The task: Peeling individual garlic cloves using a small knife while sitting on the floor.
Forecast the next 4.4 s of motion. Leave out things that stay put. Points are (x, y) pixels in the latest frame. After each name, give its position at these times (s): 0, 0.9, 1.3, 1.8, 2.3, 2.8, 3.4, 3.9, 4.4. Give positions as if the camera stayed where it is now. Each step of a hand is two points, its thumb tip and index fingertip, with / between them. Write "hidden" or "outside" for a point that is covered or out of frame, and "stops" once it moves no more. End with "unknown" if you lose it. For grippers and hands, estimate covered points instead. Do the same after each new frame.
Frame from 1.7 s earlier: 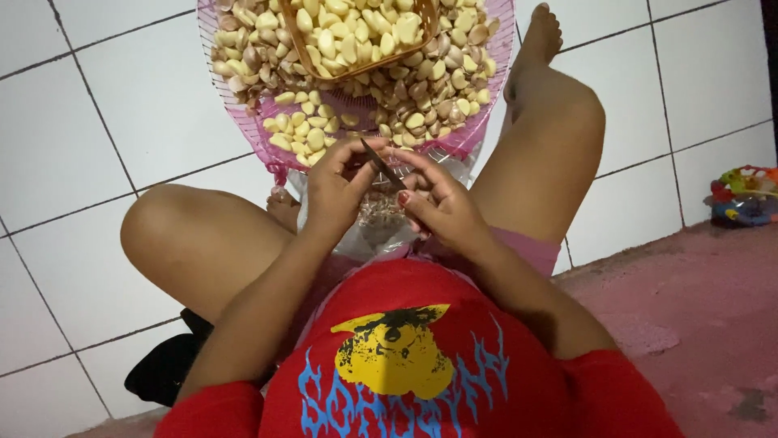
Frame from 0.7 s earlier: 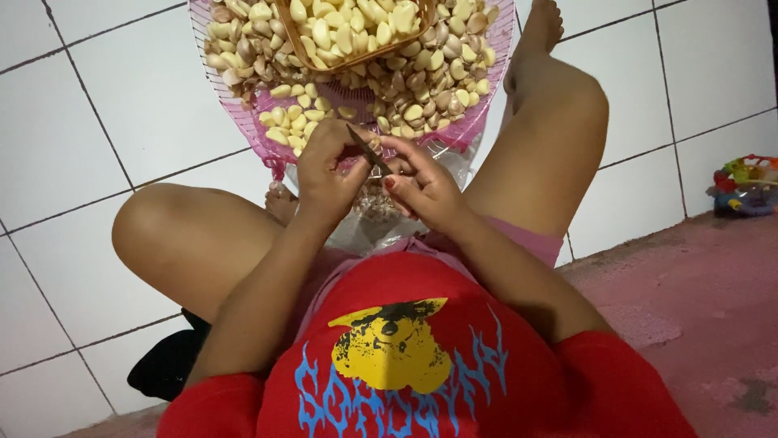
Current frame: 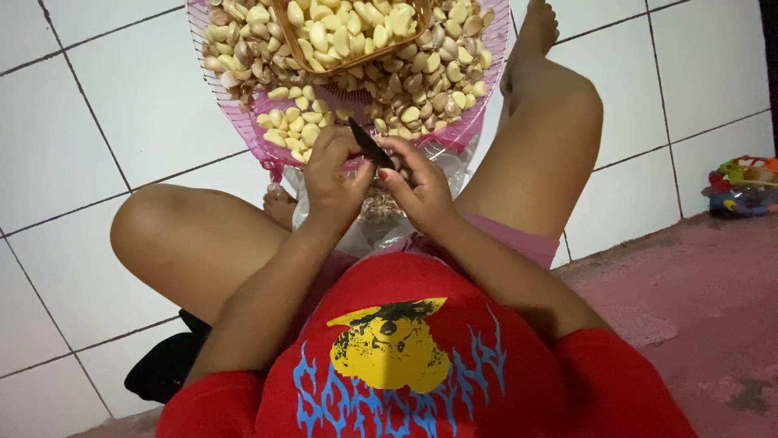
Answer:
small dark knife: (383, 161) (382, 159) (385, 168) (395, 159) (386, 163) (402, 158) (379, 218) stops
garlic clove: hidden (368, 143) (370, 142) (356, 129) (355, 137) (356, 152) hidden hidden hidden
left hand: (376, 152)/(368, 151) (367, 145)/(365, 133) (368, 144)/(367, 135) (354, 138)/(347, 118) (353, 140)/(343, 112) (353, 161)/(354, 112) (350, 78)/(346, 41) (359, 130)/(368, 126) (358, 136)/(354, 135)
right hand: (385, 172)/(382, 142) (387, 169)/(380, 136) (392, 163)/(383, 138) (400, 167)/(389, 120) (397, 166)/(382, 137) (411, 156)/(399, 126) (386, 223)/(364, 215) stops

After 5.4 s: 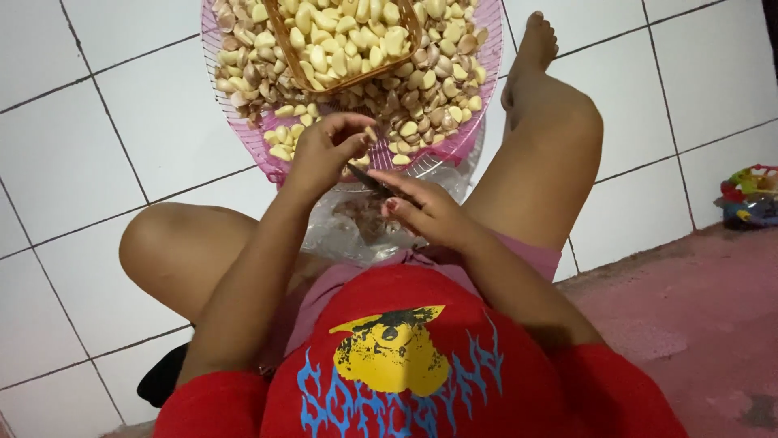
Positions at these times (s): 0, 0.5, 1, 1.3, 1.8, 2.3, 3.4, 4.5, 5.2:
small dark knife: (384, 191) (394, 166) (387, 169) (388, 169) (390, 166) (411, 168) (398, 171) (375, 222) (382, 222)
garlic clove: (370, 133) (373, 146) (373, 147) (374, 147) (372, 145) (371, 143) (376, 150) hidden hidden
left hand: (365, 138)/(371, 121) (372, 154)/(367, 136) (371, 156)/(375, 138) (366, 158)/(376, 139) (379, 163)/(373, 151) (369, 151)/(367, 136) (380, 152)/(373, 134) (282, 80)/(264, 41) (343, 150)/(338, 149)
right hand: (393, 200)/(373, 170) (399, 176)/(395, 146) (393, 182)/(388, 145) (391, 182)/(386, 141) (397, 178)/(391, 148) (414, 160)/(410, 135) (404, 171)/(393, 144) (383, 229)/(353, 206) (383, 230)/(363, 209)

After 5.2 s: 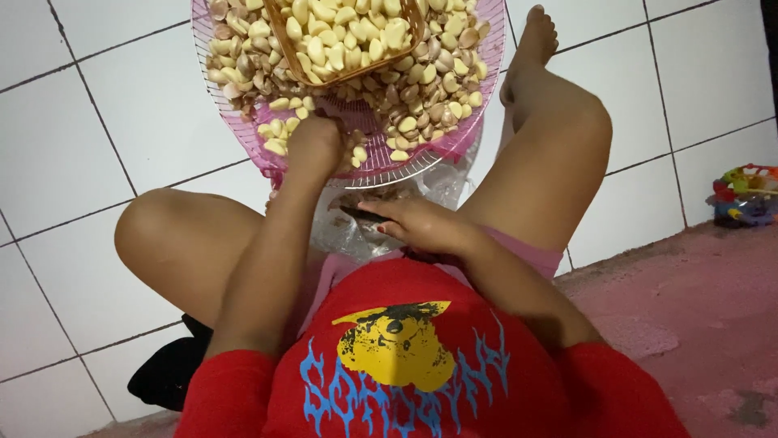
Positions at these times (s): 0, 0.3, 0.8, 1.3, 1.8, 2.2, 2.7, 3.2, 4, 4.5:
small dark knife: (379, 219) (388, 214) (397, 155) (385, 163) (411, 150) (398, 157) (386, 162) (410, 155) (399, 161) (384, 170)
garlic clove: hidden hidden (377, 140) (371, 139) (372, 134) (358, 126) (370, 133) (359, 124) (381, 141) (369, 132)
left hand: (339, 144)/(334, 143) (359, 144)/(345, 136) (381, 148)/(373, 131) (370, 145)/(362, 144) (371, 147)/(363, 130) (359, 141)/(353, 116) (374, 146)/(368, 132) (360, 135)/(352, 114) (381, 154)/(369, 133) (359, 132)/(364, 123)
right hand: (381, 228)/(360, 206) (387, 230)/(372, 208) (404, 167)/(402, 129) (389, 171)/(380, 136) (413, 152)/(410, 128) (402, 163)/(400, 128) (392, 172)/(384, 133) (415, 156)/(408, 125) (405, 164)/(396, 134) (389, 183)/(388, 133)

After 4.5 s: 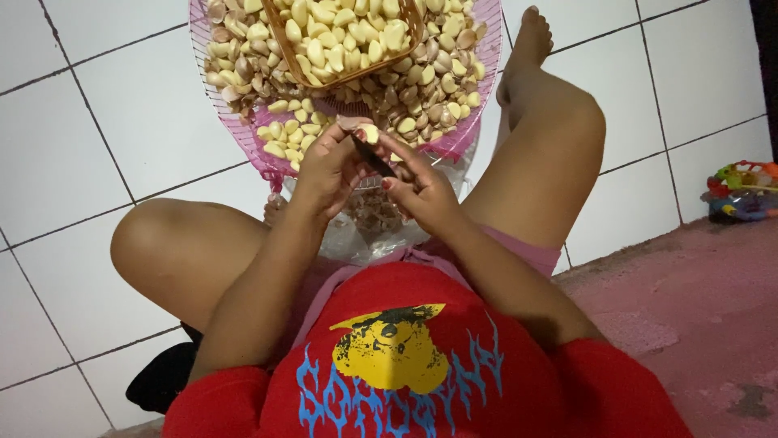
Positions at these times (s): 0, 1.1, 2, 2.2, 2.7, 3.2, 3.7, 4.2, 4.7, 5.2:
small dark knife: (384, 170) (396, 163) (415, 161) (374, 198) (385, 222) (386, 226) (385, 225) (386, 225) (397, 159) (390, 165)
left hand: (359, 133)/(364, 124) (372, 150)/(368, 133) (350, 129)/(351, 105) (298, 81)/(295, 66) (388, 136)/(392, 123) (376, 170)/(397, 145) (333, 128)/(327, 122) (351, 137)/(338, 129) (353, 137)/(360, 120) (370, 149)/(364, 135)
right hand: (390, 183)/(388, 133) (402, 174)/(408, 123) (421, 161)/(411, 128) (383, 203)/(362, 187) (388, 233)/(377, 212) (390, 237)/(383, 222) (391, 236)/(384, 222) (390, 238)/(383, 222) (406, 172)/(398, 148) (397, 177)/(392, 138)

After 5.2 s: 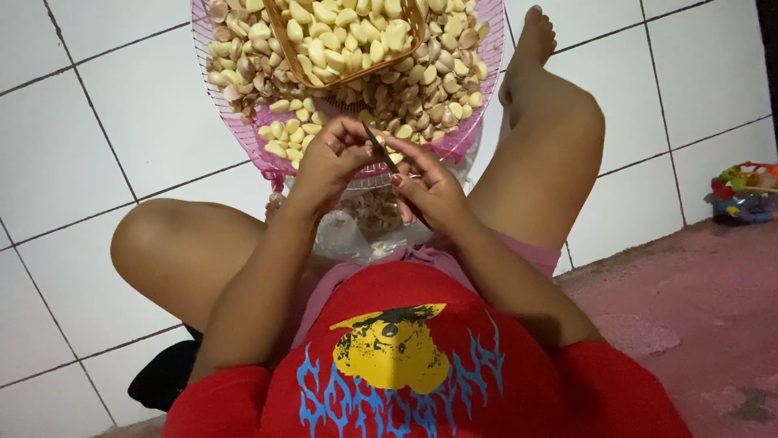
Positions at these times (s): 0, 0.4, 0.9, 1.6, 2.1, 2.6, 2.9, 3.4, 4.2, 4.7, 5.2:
small dark knife: (391, 165) (392, 167) (396, 162) (410, 169) (396, 198) (387, 221) (378, 224) (381, 179) (391, 161) (404, 159) (406, 154)
garlic clove: (370, 142) (370, 145) (376, 138) (373, 136) (309, 78) hidden hidden hidden hidden hidden hidden
garlic clove: hidden hidden hidden hidden hidden hidden hidden (355, 129) (368, 134) (382, 139) (388, 137)
left hand: (371, 150)/(365, 135) (371, 154)/(364, 145) (363, 142)/(367, 130) (368, 145)/(373, 128) (309, 83)/(303, 75) (357, 145)/(358, 135) (349, 147)/(341, 141) (366, 132)/(366, 131) (377, 132)/(376, 126) (372, 135)/(376, 129) (383, 144)/(382, 129)
right hand: (398, 177)/(394, 139) (399, 180)/(390, 145) (404, 169)/(393, 143) (412, 172)/(402, 139) (388, 203)/(370, 186) (387, 232)/(378, 218) (385, 239)/(385, 225) (393, 196)/(384, 174) (397, 174)/(389, 136) (414, 162)/(399, 137) (416, 162)/(401, 136)

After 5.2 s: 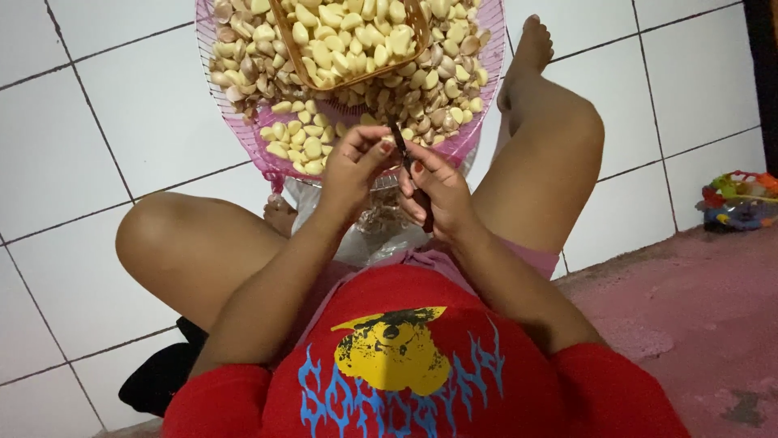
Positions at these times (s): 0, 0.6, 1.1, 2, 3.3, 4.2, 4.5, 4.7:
small dark knife: (406, 158) (395, 160) (407, 162) (404, 162) (377, 225) (383, 219) (375, 216) (387, 179)
left hand: (384, 148)/(382, 134) (384, 148)/(381, 144) (388, 150)/(388, 135) (380, 145)/(381, 135) (349, 155)/(348, 145) (370, 155)/(376, 151) (366, 147)/(359, 149) (377, 138)/(374, 131)
right hand: (416, 166)/(401, 140) (403, 175)/(397, 143) (415, 166)/(406, 138) (414, 170)/(404, 141) (389, 236)/(362, 225) (386, 231)/(374, 215) (387, 229)/(382, 213) (395, 192)/(393, 150)

